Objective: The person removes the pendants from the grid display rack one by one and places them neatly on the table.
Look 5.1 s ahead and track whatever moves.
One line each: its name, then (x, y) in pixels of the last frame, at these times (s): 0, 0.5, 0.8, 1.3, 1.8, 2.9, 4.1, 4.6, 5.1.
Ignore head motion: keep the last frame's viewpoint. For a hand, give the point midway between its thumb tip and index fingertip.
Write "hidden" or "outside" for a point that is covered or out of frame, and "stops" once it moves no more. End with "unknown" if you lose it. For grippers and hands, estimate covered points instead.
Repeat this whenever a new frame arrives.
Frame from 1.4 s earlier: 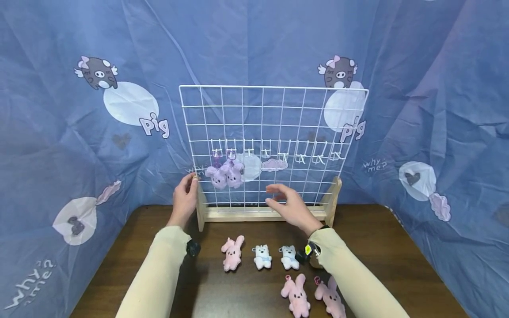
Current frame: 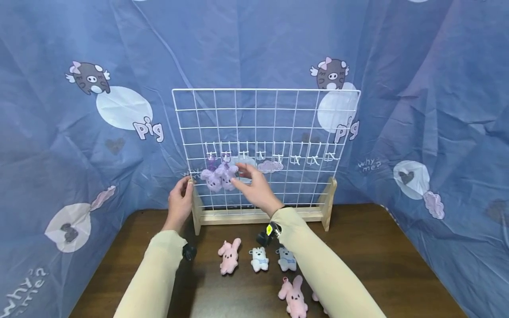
purple plush bunny pendant: (227, 178) (228, 179) (228, 179) (228, 184) (226, 187) (224, 188) (234, 212) (243, 227) (253, 241)
right hand: (233, 171) (227, 167) (227, 167) (228, 167) (224, 168) (226, 169) (232, 191) (239, 205) (251, 220)

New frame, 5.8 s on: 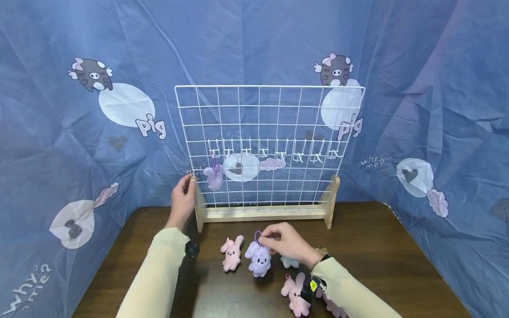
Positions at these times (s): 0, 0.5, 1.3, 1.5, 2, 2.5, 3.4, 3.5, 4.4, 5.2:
purple plush bunny pendant: (259, 260) (261, 275) (263, 292) stops
right hand: (256, 238) (258, 251) (258, 268) (259, 269) (258, 273) (259, 273) (258, 241) (256, 234) (227, 190) (214, 173)

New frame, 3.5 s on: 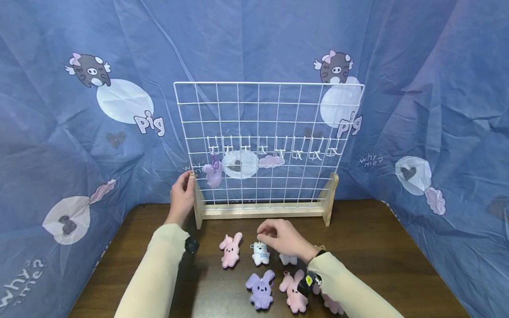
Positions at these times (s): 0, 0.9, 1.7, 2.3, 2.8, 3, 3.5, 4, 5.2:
purple plush bunny pendant: (213, 174) (213, 174) (213, 174) (214, 176) (213, 184) (213, 185) (213, 184) (211, 185) (212, 222)
right hand: (255, 232) (227, 188) (213, 170) (214, 166) (216, 167) (216, 167) (216, 165) (215, 167) (214, 203)

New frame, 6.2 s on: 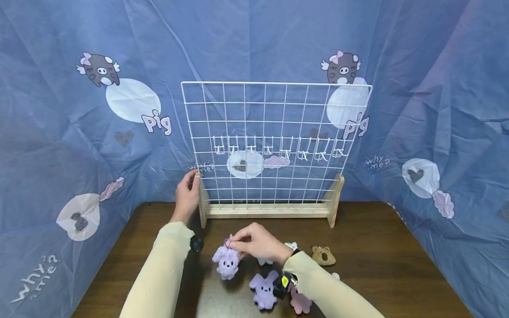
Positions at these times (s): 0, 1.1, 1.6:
purple plush bunny pendant: (227, 262) (227, 293) (225, 295)
right hand: (228, 243) (229, 270) (228, 272)

